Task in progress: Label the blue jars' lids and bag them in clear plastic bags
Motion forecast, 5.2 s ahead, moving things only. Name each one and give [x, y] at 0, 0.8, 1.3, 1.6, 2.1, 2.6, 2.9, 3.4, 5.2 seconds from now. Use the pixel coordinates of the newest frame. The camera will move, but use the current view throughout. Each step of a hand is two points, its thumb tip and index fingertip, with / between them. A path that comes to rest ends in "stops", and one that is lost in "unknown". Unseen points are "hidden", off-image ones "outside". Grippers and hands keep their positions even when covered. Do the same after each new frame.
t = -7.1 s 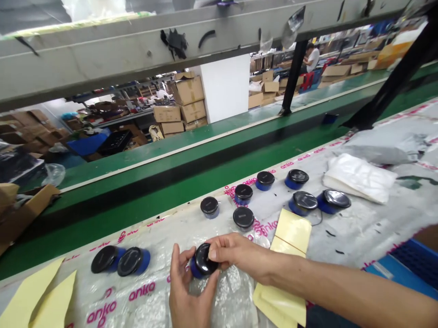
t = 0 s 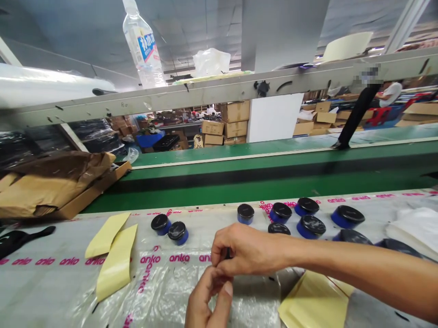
left hand: [231, 279]/[232, 272] [225, 273]/[220, 258] [226, 262]/[211, 234] [232, 261]/[210, 231] [232, 266]/[215, 233] [235, 256]/[206, 234] [227, 255]/[203, 234] [228, 256]/[203, 234] [233, 258]/[206, 233]
right hand: [222, 271]/[215, 270] [227, 261]/[222, 264] [236, 246]/[239, 248] [236, 249]/[239, 252] [235, 249]/[240, 251] [238, 258]/[239, 262] [229, 257]/[230, 262] [230, 259]/[228, 263] [229, 251]/[229, 246]

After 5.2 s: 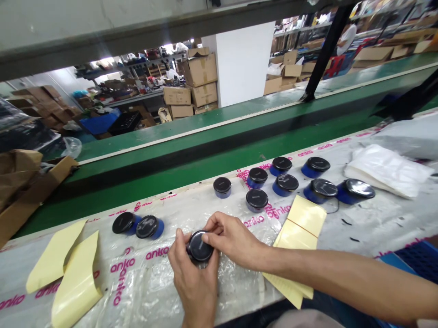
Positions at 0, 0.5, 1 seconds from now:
blue jar with black lid: [199, 248] [195, 250] [170, 222]
left hand: [212, 243]/[175, 229] [209, 245]/[165, 233] [182, 253]/[145, 252]
right hand: [206, 238]/[206, 232] [201, 242]/[196, 235] [172, 235]/[167, 211]

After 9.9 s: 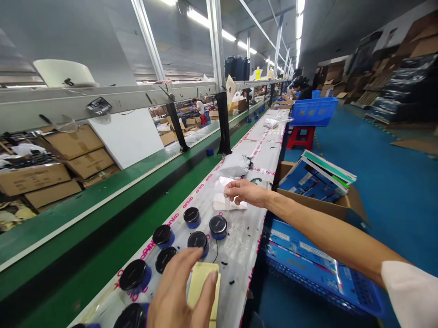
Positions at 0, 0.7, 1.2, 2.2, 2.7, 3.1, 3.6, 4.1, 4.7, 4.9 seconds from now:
blue jar with black lid: [218, 228] [218, 228] [218, 228] [218, 228] [218, 228] [218, 228] [218, 228] [219, 220] [219, 203] [211, 199]
clear plastic bag: [223, 190] [219, 219] [216, 211] [205, 196] [214, 217] [212, 217] [214, 220] [217, 217] [217, 201] [210, 198]
right hand: [224, 193]/[227, 196] [213, 207]/[214, 212] [215, 197]/[218, 201] [215, 194]/[216, 196] [228, 216]/[227, 218] [229, 218]/[226, 218] [234, 220]/[234, 225] [229, 223]/[229, 225] [222, 186]/[220, 186] [216, 179]/[211, 178]

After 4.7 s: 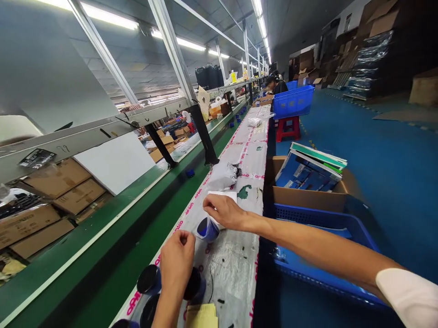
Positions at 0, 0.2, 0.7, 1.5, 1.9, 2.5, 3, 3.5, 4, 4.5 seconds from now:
blue jar with black lid: [207, 230] [199, 226] [194, 220] [195, 225] stops
clear plastic bag: [205, 229] [197, 225] [191, 222] [195, 224] stops
clear plastic bag: hidden hidden hidden hidden [216, 213] [202, 234] [182, 269] [184, 278] [191, 289] [194, 280]
left hand: [191, 236]/[194, 243] [188, 225]/[188, 236] [183, 218]/[183, 231] [192, 216]/[187, 223] [190, 213]/[184, 213] [194, 234]/[193, 244] [169, 291]/[171, 297] [173, 304]/[179, 303] [176, 320]/[185, 307] [182, 304]/[189, 309]
right hand: [208, 209]/[205, 210] [201, 202]/[196, 202] [192, 222]/[190, 215] [216, 227]/[217, 224] [216, 219]/[216, 220] [205, 226]/[208, 224] [202, 263]/[198, 265] [208, 275]/[204, 280] [209, 288]/[211, 293] [213, 286]/[213, 288]

